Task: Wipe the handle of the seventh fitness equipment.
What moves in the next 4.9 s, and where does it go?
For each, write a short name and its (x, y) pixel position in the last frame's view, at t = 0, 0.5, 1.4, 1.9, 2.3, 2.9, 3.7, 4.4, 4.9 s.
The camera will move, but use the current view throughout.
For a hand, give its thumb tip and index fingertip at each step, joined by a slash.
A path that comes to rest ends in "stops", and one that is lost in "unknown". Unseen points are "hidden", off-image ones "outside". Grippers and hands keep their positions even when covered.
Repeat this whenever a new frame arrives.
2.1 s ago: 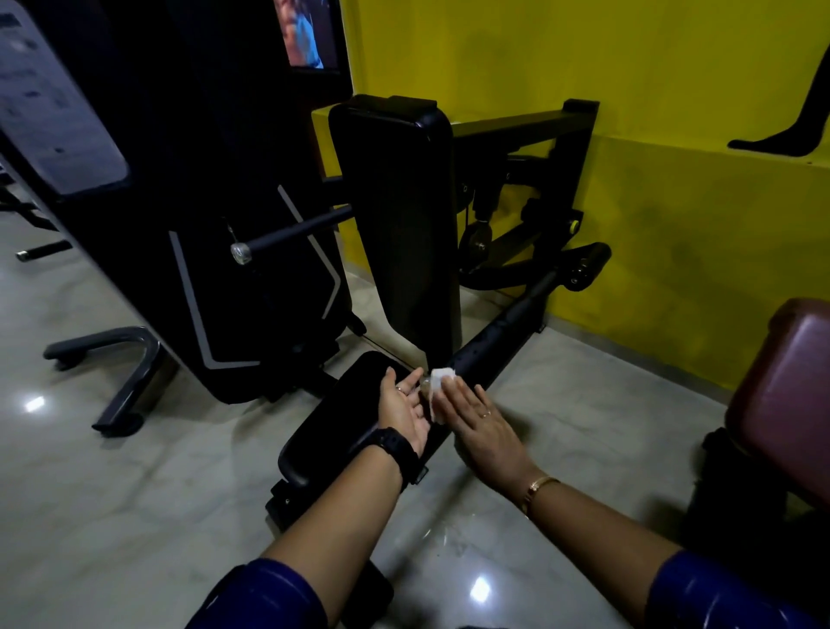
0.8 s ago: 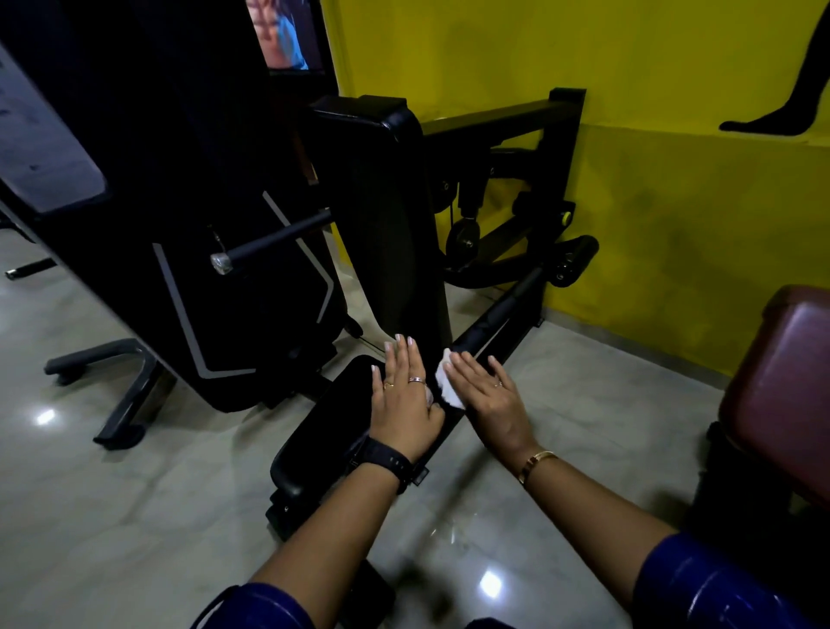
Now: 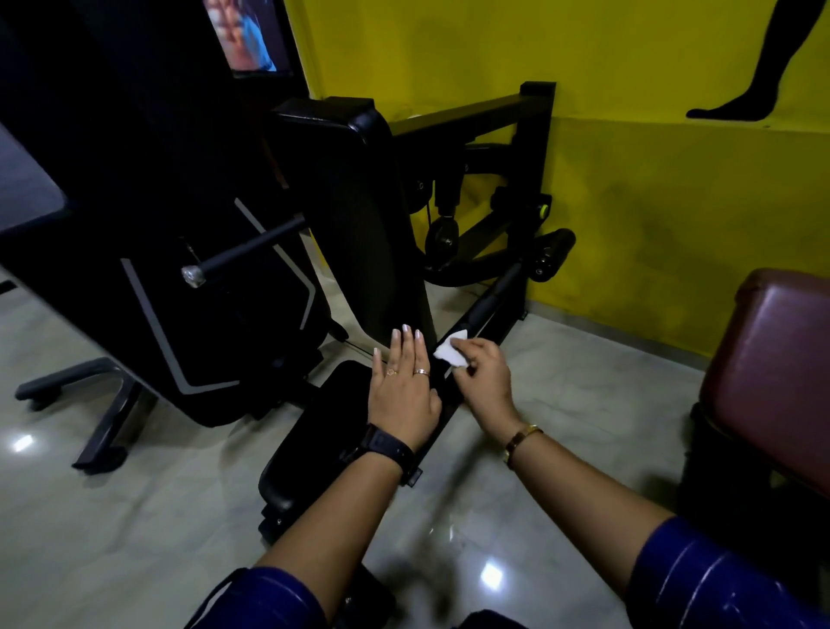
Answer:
small white wipe: (451, 349) (443, 342) (460, 330) (467, 317) (483, 308) (504, 281) (492, 281) (471, 304) (446, 345)
left hand: (433, 380)/(412, 324) (436, 384)/(424, 335) (435, 397)/(428, 341) (436, 412)/(443, 360) (460, 370)/(471, 328) (468, 358)/(477, 310) (468, 364)/(478, 309) (438, 411)/(436, 347) (424, 395)/(385, 332)
right hand: (461, 361)/(456, 338) (448, 365)/(442, 349) (446, 357)/(456, 333) (475, 347)/(469, 321) (499, 308)/(494, 292) (511, 286)/(509, 281) (503, 297)/(499, 282) (482, 314)/(476, 302) (459, 356)/(451, 338)

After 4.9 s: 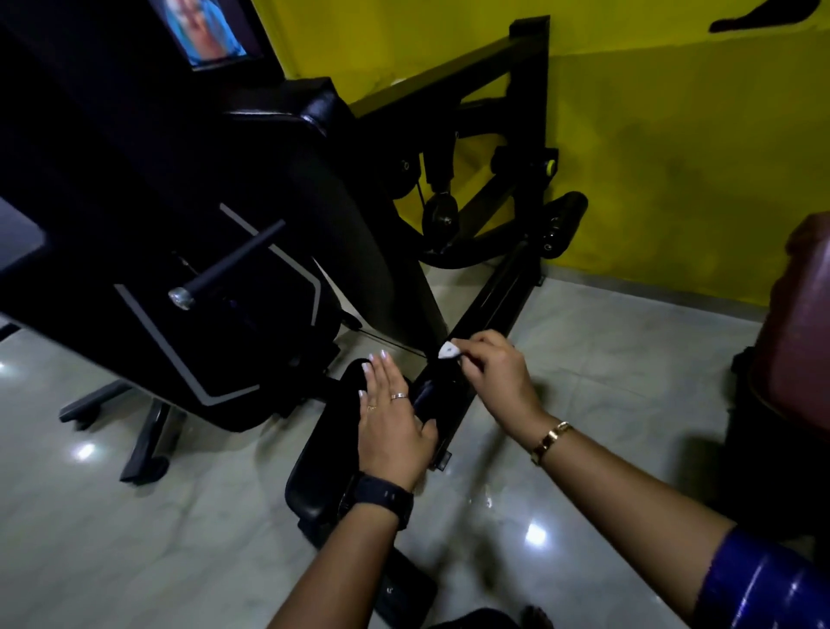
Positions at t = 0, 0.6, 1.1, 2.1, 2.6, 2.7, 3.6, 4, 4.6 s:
small white wipe: (449, 350) (404, 392) (416, 378) (427, 375) (431, 374) (440, 364) (492, 275) (516, 239) (454, 338)
left hand: (430, 411)/(376, 349) (372, 380)/(373, 365) (428, 413)/(377, 359) (429, 397)/(374, 342) (433, 380)/(371, 350) (443, 373)/(389, 344) (490, 352)/(445, 303) (483, 368)/(442, 314) (460, 370)/(414, 353)
right hand: (465, 361)/(454, 342) (414, 395)/(405, 381) (434, 382)/(420, 363) (426, 387)/(410, 368) (454, 383)/(426, 371) (468, 367)/(439, 355) (515, 278)/(497, 269) (531, 252)/(517, 239) (472, 343)/(454, 337)

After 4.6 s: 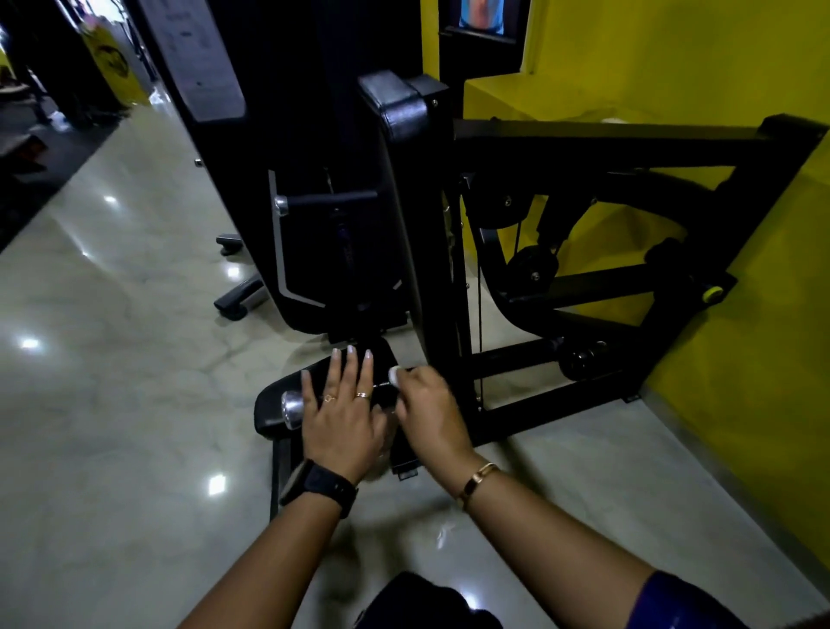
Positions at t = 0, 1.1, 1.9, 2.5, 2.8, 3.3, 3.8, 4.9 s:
small white wipe: (394, 376) (285, 388) (320, 383) (351, 379) (424, 359) (390, 388) (382, 379) (363, 378)
left hand: (377, 406)/(360, 363) (252, 399)/(283, 375) (325, 429)/(289, 360) (335, 406)/(297, 356) (350, 414)/(314, 354) (356, 392)/(341, 349) (372, 362)/(368, 342) (357, 404)/(327, 351)
right hand: (404, 392)/(399, 375) (278, 407)/(278, 390) (318, 419)/(310, 391) (356, 415)/(343, 389) (428, 381)/(425, 347) (398, 383)/(392, 364) (392, 374)/(389, 365) (368, 406)/(356, 380)

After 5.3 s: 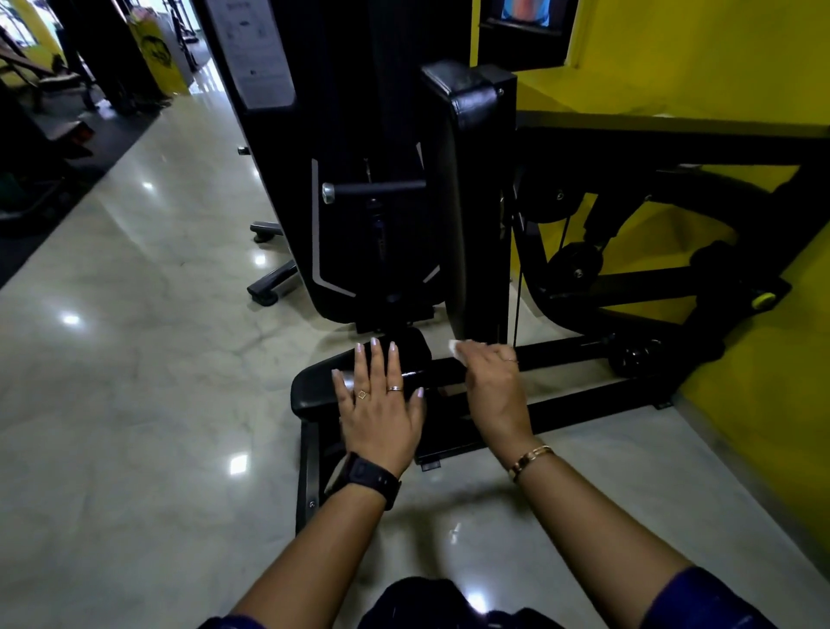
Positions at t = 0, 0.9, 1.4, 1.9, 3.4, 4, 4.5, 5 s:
small white wipe: (456, 349) hidden hidden (534, 341) (582, 327) (577, 334) (539, 338) (475, 349)
left hand: (416, 389)/(385, 353) (452, 387)/(430, 340) (487, 384)/(465, 335) (519, 385)/(518, 332) (530, 407)/(532, 342) (479, 405)/(484, 341) (457, 403)/(455, 338) (433, 387)/(418, 334)

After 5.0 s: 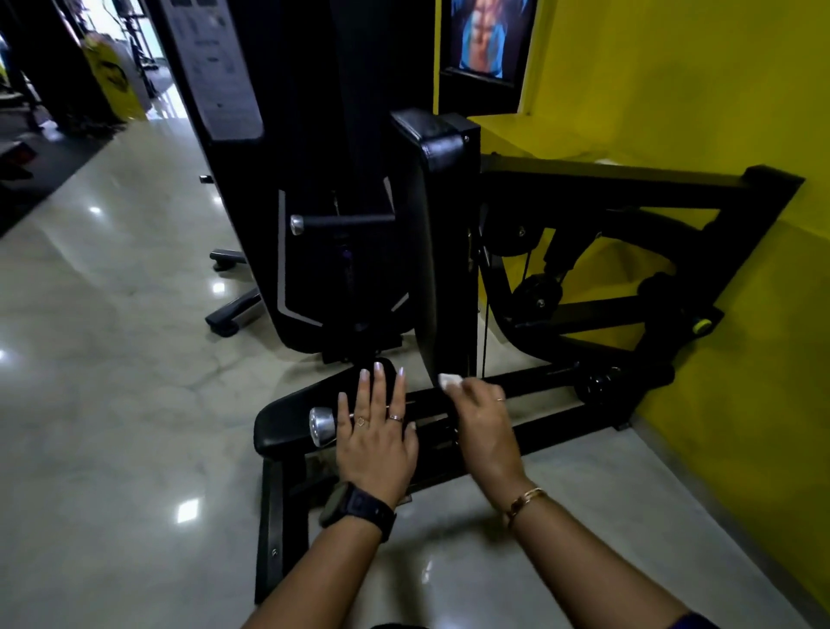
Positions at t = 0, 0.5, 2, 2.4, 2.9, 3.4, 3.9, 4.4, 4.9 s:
small white wipe: (449, 381) (419, 389) (324, 423) (321, 420) (316, 416) (312, 413) (324, 412) (327, 415) (362, 396)
left hand: (407, 421)/(392, 367) (386, 413)/(363, 370) (288, 424)/(282, 406) (242, 427)/(300, 415) (244, 429)/(304, 417) (252, 409)/(303, 402) (265, 388)/(306, 390) (312, 392)/(321, 381) (358, 417)/(317, 372)
right hand: (452, 399)/(444, 380) (430, 416)/(414, 391) (344, 459)/(328, 419) (295, 451)/(307, 442) (314, 449)/(314, 439) (304, 410)/(314, 411) (304, 427)/(321, 410) (335, 401)/(322, 395) (377, 398)/(361, 379)

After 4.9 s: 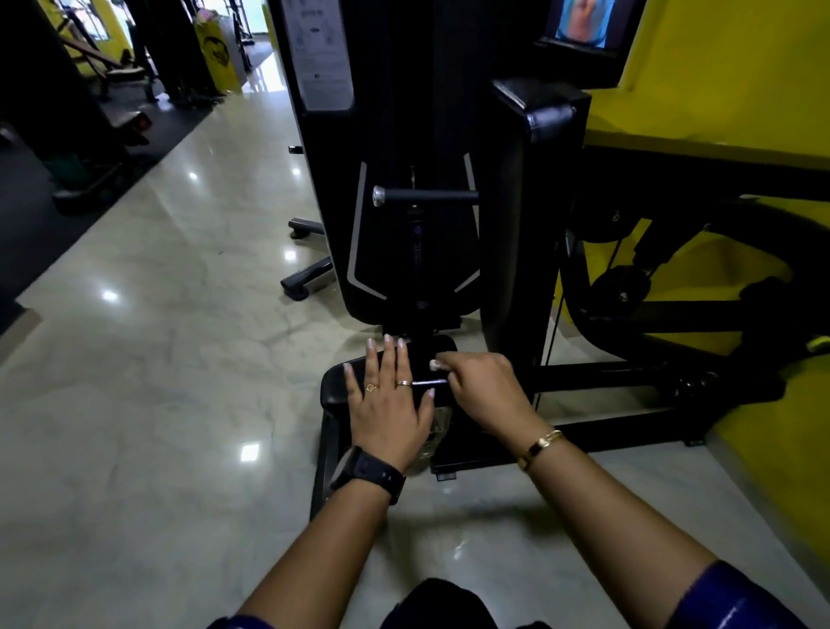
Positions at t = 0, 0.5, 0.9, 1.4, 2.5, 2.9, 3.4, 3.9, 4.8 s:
small white wipe: (436, 366) (474, 364) (495, 360) (494, 363) (574, 356) (585, 354) (606, 354) (609, 357) (513, 358)
left hand: (434, 384)/(397, 337) (438, 383)/(403, 336) (439, 382)/(416, 338) (471, 386)/(445, 348) (567, 389)/(566, 338) (574, 390)/(564, 340) (572, 387)/(563, 342) (533, 374)/(523, 334) (497, 366)/(497, 320)
right hand: (451, 369)/(436, 349) (494, 378)/(474, 358) (524, 386)/(494, 352) (520, 405)/(496, 361) (577, 389)/(572, 355) (593, 391)/(590, 358) (610, 394)/(609, 351) (619, 410)/(616, 357) (524, 399)/(517, 356)

